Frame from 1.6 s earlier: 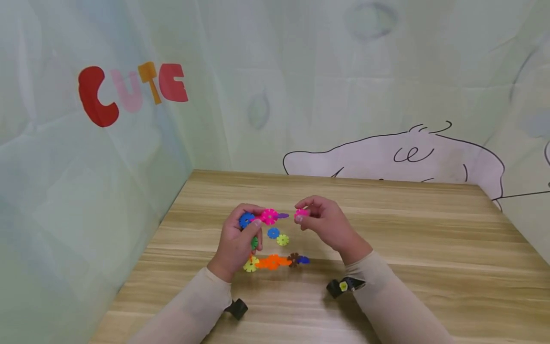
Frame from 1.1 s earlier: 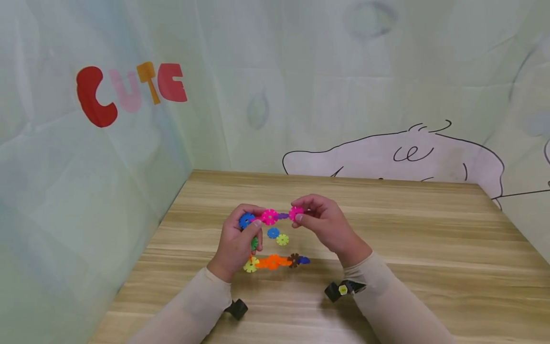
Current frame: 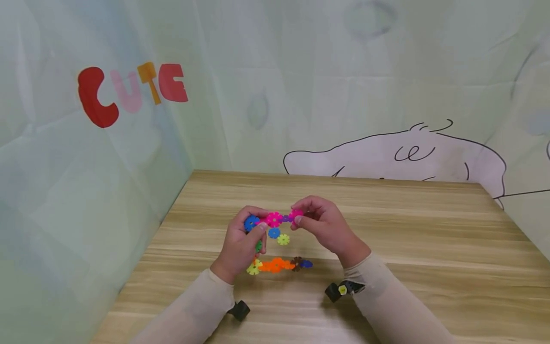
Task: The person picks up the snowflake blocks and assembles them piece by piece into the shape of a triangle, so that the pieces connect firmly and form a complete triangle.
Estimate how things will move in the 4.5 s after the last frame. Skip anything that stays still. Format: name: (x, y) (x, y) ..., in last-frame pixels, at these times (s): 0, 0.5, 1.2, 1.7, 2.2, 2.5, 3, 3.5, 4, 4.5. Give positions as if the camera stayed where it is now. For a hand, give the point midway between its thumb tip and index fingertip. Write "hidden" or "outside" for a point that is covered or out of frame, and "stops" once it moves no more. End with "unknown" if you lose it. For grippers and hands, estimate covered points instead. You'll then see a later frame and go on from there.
pale yellow snowflake block: (284, 239) (284, 239) (299, 246) (303, 245) (305, 212) stops
right hand: (283, 212) (281, 232) (288, 248) (292, 243) (292, 213) (292, 211) (294, 214) stops

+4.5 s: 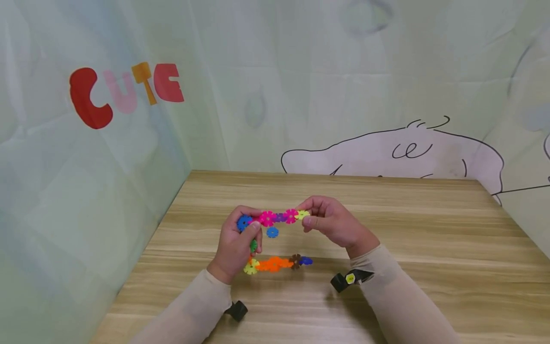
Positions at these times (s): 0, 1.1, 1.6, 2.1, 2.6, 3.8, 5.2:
light blue snowflake block: (272, 232) (272, 232) (272, 232) (274, 234) (280, 236) (313, 212) (311, 213)
right hand: (289, 217) (276, 235) (272, 231) (262, 235) (270, 237) (302, 211) (299, 209)

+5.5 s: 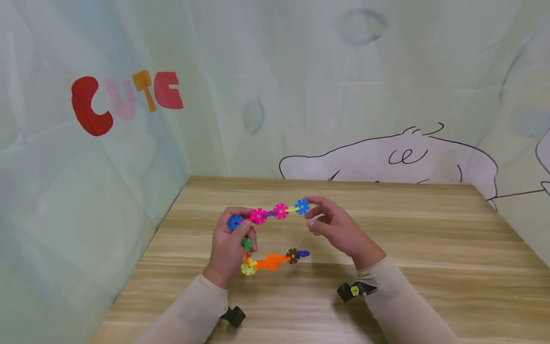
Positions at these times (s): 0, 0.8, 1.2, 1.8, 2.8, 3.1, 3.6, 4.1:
multicolored snowflake block assembly: (247, 245) (260, 245) (276, 249) (283, 252) (285, 245) (284, 242) (290, 243) (293, 255)
pink snowflake block: (281, 211) (290, 206) (296, 208) (299, 211) (283, 203) (278, 202) (285, 208) (287, 227)
pale yellow snowflake block: (292, 209) (300, 201) (306, 202) (308, 204) (288, 194) (283, 193) (289, 201) (291, 220)
light blue snowflake block: (302, 206) (310, 196) (314, 195) (316, 196) (292, 187) (288, 186) (292, 196) (293, 215)
left hand: (241, 215) (251, 216) (262, 223) (266, 228) (261, 220) (259, 218) (267, 231) (269, 245)
right hand: (294, 212) (297, 208) (303, 198) (303, 199) (291, 220) (290, 227) (295, 236) (298, 247)

